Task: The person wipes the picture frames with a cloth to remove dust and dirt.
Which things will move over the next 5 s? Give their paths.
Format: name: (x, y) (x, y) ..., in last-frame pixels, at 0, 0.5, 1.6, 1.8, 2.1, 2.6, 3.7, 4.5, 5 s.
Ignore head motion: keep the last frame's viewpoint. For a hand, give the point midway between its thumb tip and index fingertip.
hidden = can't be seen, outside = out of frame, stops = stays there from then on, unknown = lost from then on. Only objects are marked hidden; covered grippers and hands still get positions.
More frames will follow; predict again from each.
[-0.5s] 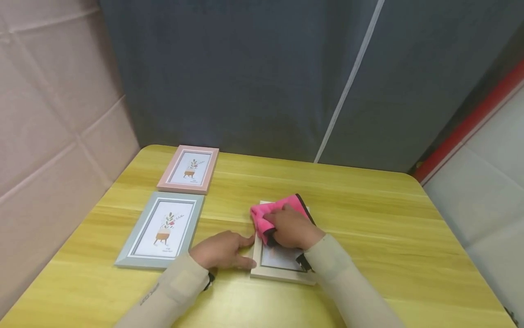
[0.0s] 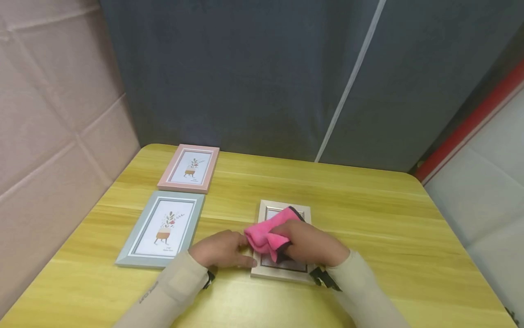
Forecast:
pink cloth with dark trim: (273, 233) (277, 254) (277, 236) (278, 228) (278, 220) (278, 218) (277, 237) (276, 216) (278, 252)
left hand: (255, 260) (256, 255) (255, 258) (256, 256) (255, 256) (255, 255) (254, 261) (256, 253) (248, 246)
right hand: (276, 254) (269, 282) (269, 254) (272, 247) (269, 237) (275, 239) (272, 257) (273, 232) (284, 273)

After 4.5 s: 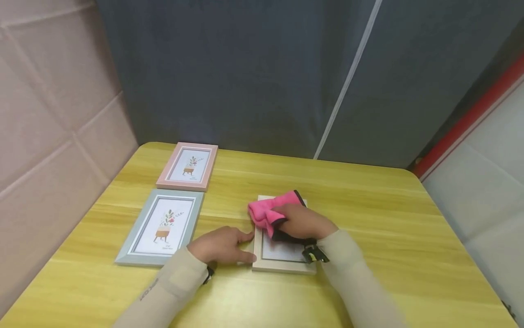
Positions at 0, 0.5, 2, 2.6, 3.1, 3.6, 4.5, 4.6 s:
pink cloth with dark trim: (275, 213) (277, 249) (303, 248) (282, 253) (300, 249) (304, 247) (295, 249) (300, 249)
left hand: (256, 250) (248, 244) (257, 238) stops
right hand: (272, 230) (284, 270) (301, 269) (271, 270) (294, 273) (298, 268) (288, 274) (294, 272)

